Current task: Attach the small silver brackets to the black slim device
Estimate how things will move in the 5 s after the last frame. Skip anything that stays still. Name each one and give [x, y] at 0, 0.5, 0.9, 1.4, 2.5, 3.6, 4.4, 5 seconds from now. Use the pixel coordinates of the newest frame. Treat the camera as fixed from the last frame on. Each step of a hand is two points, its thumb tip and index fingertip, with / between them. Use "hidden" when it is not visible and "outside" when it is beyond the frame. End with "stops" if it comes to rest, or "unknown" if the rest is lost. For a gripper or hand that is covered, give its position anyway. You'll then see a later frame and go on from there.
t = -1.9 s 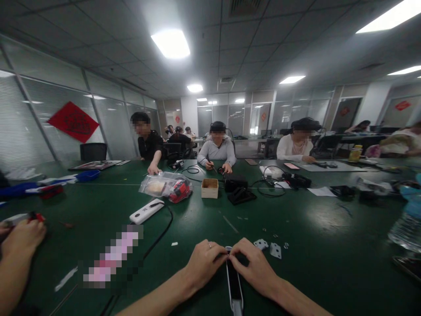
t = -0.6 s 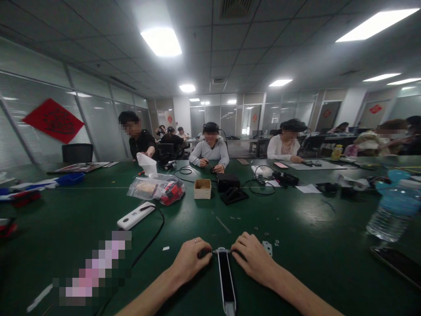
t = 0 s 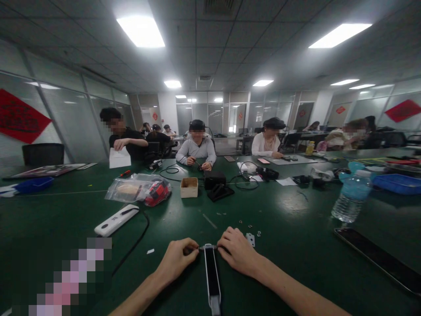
small silver bracket: hidden hidden hidden hidden [212, 243] [195, 245] [193, 246] [197, 247]
left hand: [198, 250]/[200, 250] [199, 249]/[201, 249] [200, 250]/[204, 249] [200, 247]/[201, 247] [198, 247]/[202, 243] [192, 241]/[195, 242] [191, 240]/[194, 242] [197, 244]/[198, 245]

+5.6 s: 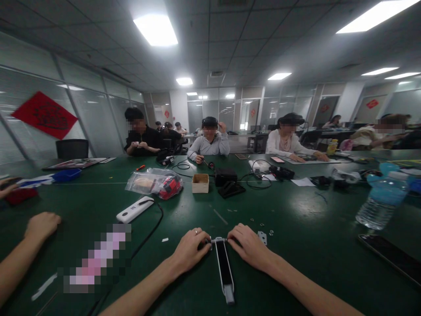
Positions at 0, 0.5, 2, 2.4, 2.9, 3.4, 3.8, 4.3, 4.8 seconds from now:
small silver bracket: [262, 237] hidden [230, 239] stops
right hand: [231, 240]/[228, 241] [254, 233]/[254, 229] [229, 238]/[226, 239] [229, 238]/[225, 240] [230, 240]/[228, 240] [230, 240]/[228, 241] [242, 228]/[240, 229] [263, 224]/[261, 225] [237, 231]/[233, 234]

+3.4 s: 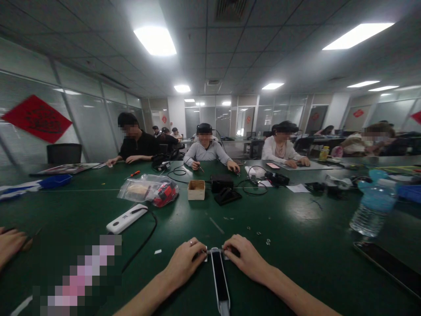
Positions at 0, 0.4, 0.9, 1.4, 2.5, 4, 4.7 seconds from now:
right hand: [226, 251]/[224, 252] [238, 238]/[236, 238] [260, 232]/[258, 234] [233, 242]/[230, 244] [229, 250]/[225, 252] [226, 248]/[223, 251] [228, 251]/[223, 253]

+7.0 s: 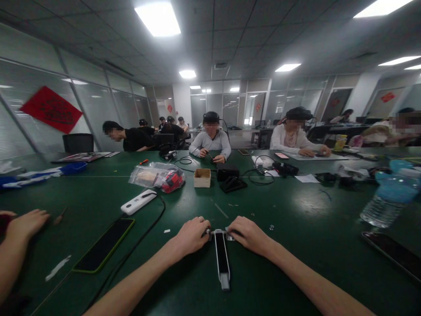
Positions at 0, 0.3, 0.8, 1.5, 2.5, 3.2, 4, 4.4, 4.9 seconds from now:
black slim device with silver frame: [221, 256] [221, 256] [222, 255] [222, 255] [213, 251] [212, 236] stops
small silver bracket: [209, 234] [211, 235] [212, 235] [212, 235] hidden [215, 224] stops
small silver bracket: [230, 237] [230, 236] [231, 236] [231, 237] [230, 240] [221, 249] stops
left hand: [208, 234]/[210, 231] [209, 233]/[211, 232] [210, 233]/[211, 233] [210, 233]/[211, 234] [209, 226]/[214, 229] [218, 244]/[219, 225] [216, 246]/[219, 228] [217, 245]/[219, 226] [221, 245]/[219, 226]
right hand: [233, 233]/[229, 233] [233, 232]/[229, 232] [232, 231]/[229, 232] [232, 232]/[230, 233] [232, 238]/[228, 239] [223, 245]/[222, 245] [217, 248]/[218, 247] [222, 245]/[222, 244] [225, 245]/[225, 245]

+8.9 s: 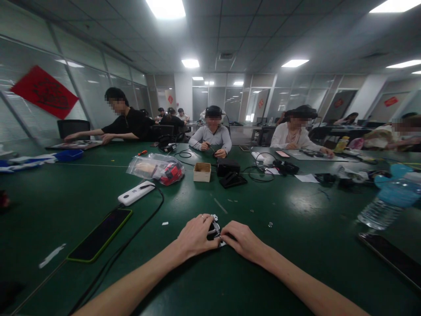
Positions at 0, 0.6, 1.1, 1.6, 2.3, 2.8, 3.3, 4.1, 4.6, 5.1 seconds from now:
black slim device with silver frame: [212, 231] [212, 231] [212, 231] [212, 230] [212, 231] [212, 231] [212, 232] [212, 232] [212, 232] [209, 245]
small silver bracket: [215, 218] [216, 218] [215, 218] [216, 217] [215, 217] [215, 217] [216, 218] [215, 217] [215, 218] [206, 223]
small silver bracket: [222, 243] [223, 243] [222, 243] [222, 243] [223, 243] [222, 243] [222, 243] [222, 242] [221, 244] [226, 233]
left hand: [221, 240]/[217, 220] [220, 239]/[217, 219] [220, 239]/[217, 219] [218, 237]/[217, 220] [219, 237]/[217, 219] [220, 238]/[217, 219] [220, 238]/[217, 219] [220, 239]/[217, 219] [218, 237]/[217, 219] [213, 232]/[213, 217]
right hand: [223, 236]/[221, 237] [225, 238]/[222, 239] [225, 237]/[223, 239] [224, 238]/[223, 240] [223, 236]/[223, 239] [224, 236]/[223, 238] [222, 236]/[221, 238] [222, 237]/[221, 237] [223, 238]/[221, 236] [227, 229]/[224, 228]

